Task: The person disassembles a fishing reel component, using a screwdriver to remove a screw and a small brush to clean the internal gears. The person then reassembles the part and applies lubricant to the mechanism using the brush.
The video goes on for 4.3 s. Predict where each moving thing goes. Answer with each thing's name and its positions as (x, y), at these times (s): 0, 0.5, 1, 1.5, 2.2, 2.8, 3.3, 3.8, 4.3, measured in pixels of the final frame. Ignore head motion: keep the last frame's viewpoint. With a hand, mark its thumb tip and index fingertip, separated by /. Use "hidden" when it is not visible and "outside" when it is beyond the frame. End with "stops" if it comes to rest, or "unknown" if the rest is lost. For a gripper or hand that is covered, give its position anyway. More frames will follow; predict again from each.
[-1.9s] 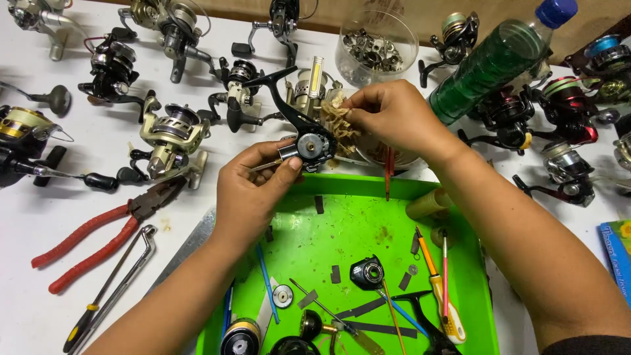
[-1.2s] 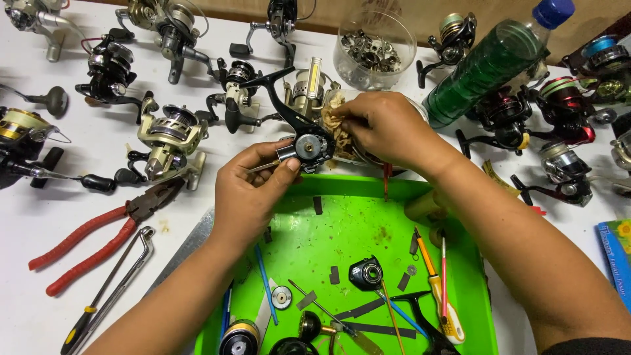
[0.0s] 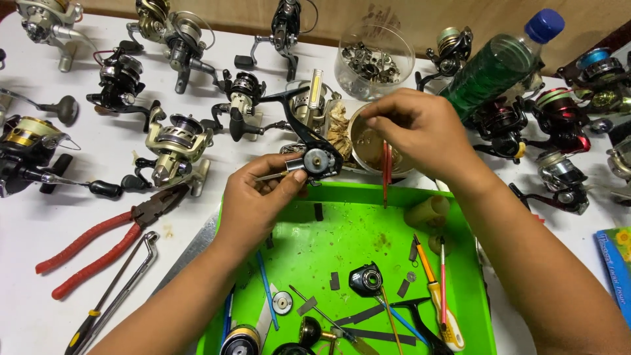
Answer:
black reel body with silver gear: (314, 155) (338, 184) (340, 189) (341, 190) (347, 194) stops
left hand: (304, 176)/(301, 159) (324, 205)/(323, 185) (324, 208)/(323, 192) (324, 208)/(324, 192) (331, 212)/(327, 195) stops
right hand: (373, 125)/(364, 116) (393, 217)/(387, 206) (390, 196)/(381, 209) (389, 206)/(388, 199) (364, 210)/(362, 205) (362, 207)/(362, 204) (365, 206)/(364, 205) (366, 204)/(367, 210) (369, 206)/(371, 204)

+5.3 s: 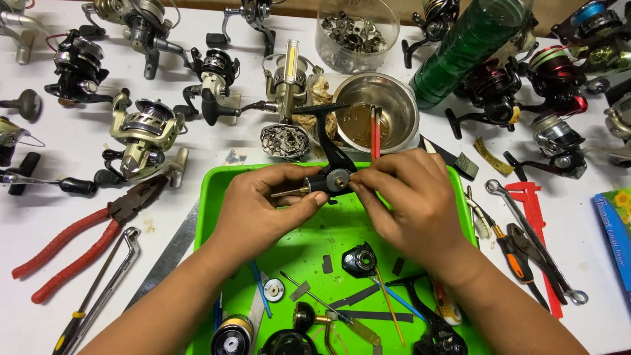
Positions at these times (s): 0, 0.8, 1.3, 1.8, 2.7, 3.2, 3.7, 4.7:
black reel body with silver gear: (336, 174) (333, 175) (335, 176) (338, 179) (329, 170) (324, 165) stops
left hand: (321, 202)/(314, 174) (316, 193)/(316, 177) (318, 196)/(315, 179) (320, 200)/(317, 182) (312, 191)/(311, 176) (307, 184)/(305, 168) (307, 182)/(310, 161) (304, 182)/(306, 160)
right hand: (360, 178)/(355, 179) (356, 184)/(352, 184) (356, 188)/(355, 190) (354, 190)/(357, 192) (410, 190)/(421, 183) (470, 265)/(462, 253) (478, 298)/(462, 279) (458, 281)/(460, 272)

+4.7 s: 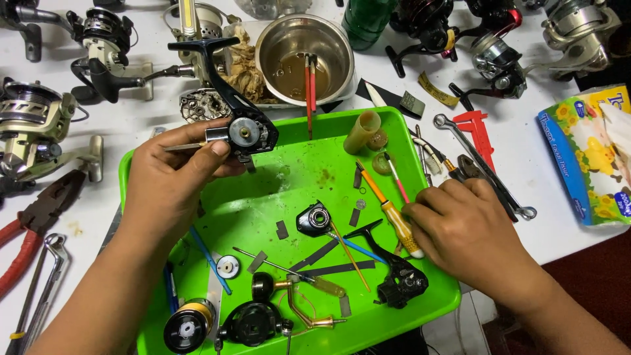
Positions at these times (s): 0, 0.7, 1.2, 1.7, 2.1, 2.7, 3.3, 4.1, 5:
black reel body with silver gear: (244, 124) (244, 124) (244, 124) (243, 124) (246, 128) (253, 135) (252, 133) (253, 133) (257, 137)
yellow and white screwdriver: (393, 215) (387, 215) (385, 226) (378, 232) (381, 225) (432, 92) (364, 84) (355, 88) (377, 89)
left hand: (226, 148)/(228, 123) (227, 147)/(231, 123) (229, 147)/(234, 123) (228, 146)/(233, 121) (230, 145)/(240, 127) (232, 148)/(244, 136) (230, 146)/(243, 136) (231, 147)/(242, 136) (240, 153)/(244, 129)
right hand: (410, 220)/(411, 211) (404, 230)/(383, 216) (415, 277)/(377, 223) (399, 259)/(385, 232) (395, 249)/(393, 227) (490, 84)/outside (388, 73)/(422, 5) (374, 78)/(406, 12) (412, 78)/(443, 8)

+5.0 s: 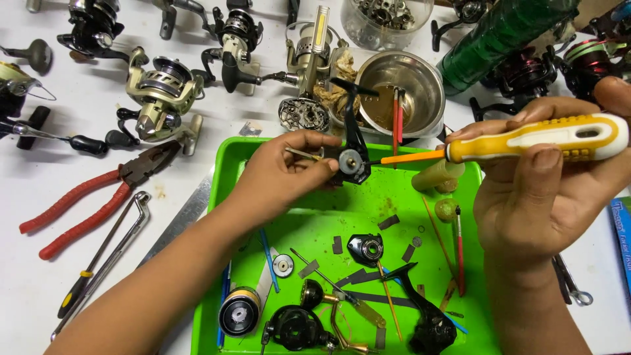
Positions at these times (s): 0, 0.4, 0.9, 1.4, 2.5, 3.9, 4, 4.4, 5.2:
black reel body with silver gear: (352, 155) (358, 167) (360, 169) (361, 170) (358, 163) (357, 166) (356, 165) (355, 160) (354, 159)
yellow and white screwdriver: (503, 146) (477, 152) (470, 159) (473, 161) (510, 161) (449, 173) (444, 177) (449, 177) (454, 171)
left hand: (335, 166)/(340, 144) (340, 172)/(340, 160) (343, 173)/(341, 171) (344, 174)/(341, 171) (339, 169)/(339, 153) (339, 172)/(342, 145) (339, 171)/(344, 142) (337, 164)/(324, 120) (337, 166)/(337, 153)
right hand: (554, 148)/(603, 94) (513, 157)/(570, 110) (502, 165)/(560, 118) (505, 167)/(563, 118) (537, 168)/(608, 110) (480, 200)/(516, 140) (444, 196)/(522, 156) (453, 194)/(510, 159) (504, 197)/(510, 146)

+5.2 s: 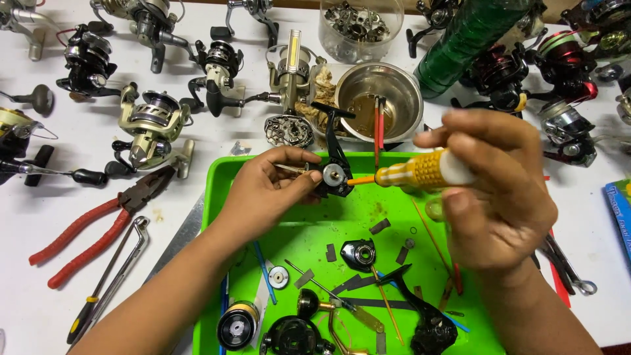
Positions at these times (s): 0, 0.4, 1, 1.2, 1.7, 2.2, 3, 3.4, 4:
black reel body with silver gear: (335, 169) (332, 166) (328, 162) (326, 158) (319, 150) (320, 152) (316, 148) (296, 143) (282, 141)
yellow and white screwdriver: (412, 173) (406, 173) (403, 172) (400, 172) (400, 165) (403, 174) (396, 182) (383, 175) (366, 166)
left hand: (318, 176)/(318, 164) (317, 173)/(316, 162) (312, 169)/(313, 158) (310, 167)/(310, 155) (303, 161)/(306, 139) (305, 164)/(310, 144) (304, 167)/(304, 141) (301, 167)/(296, 138) (295, 154)/(292, 120)
right hand: (459, 193)/(459, 145) (451, 191)/(458, 150) (449, 189)/(454, 148) (420, 190)/(447, 154) (446, 198)/(462, 155) (413, 198)/(453, 177) (388, 202)/(422, 179) (387, 210)/(393, 185) (382, 197)/(374, 174)

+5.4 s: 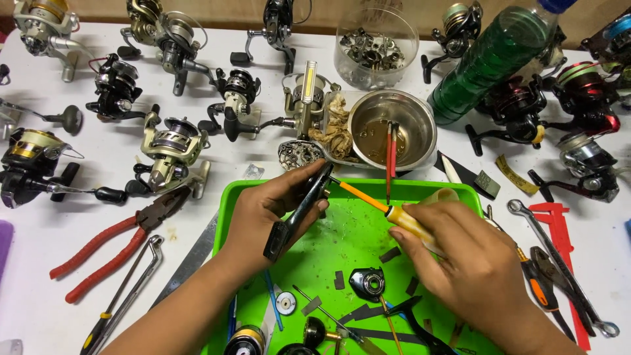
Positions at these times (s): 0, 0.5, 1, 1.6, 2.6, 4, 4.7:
black reel body with silver gear: (309, 197) (311, 197) (313, 205) (315, 205) (343, 185) (360, 228) (378, 205)
yellow and white screwdriver: (400, 218) (402, 216) (399, 224) (408, 228) outside stops
left hand: (324, 206)/(324, 165) (326, 209)/(325, 167) (329, 215)/(329, 173) (331, 214)/(332, 174) (339, 192)/(337, 195) (346, 204)/(348, 186) (363, 238)/(357, 187)
right hand: (396, 232)/(407, 213) (397, 235)/(403, 207) (395, 239)/(390, 208) (409, 242)/(397, 209) (388, 344)/(379, 304) (372, 204)/(372, 150) (377, 169)/(379, 138)

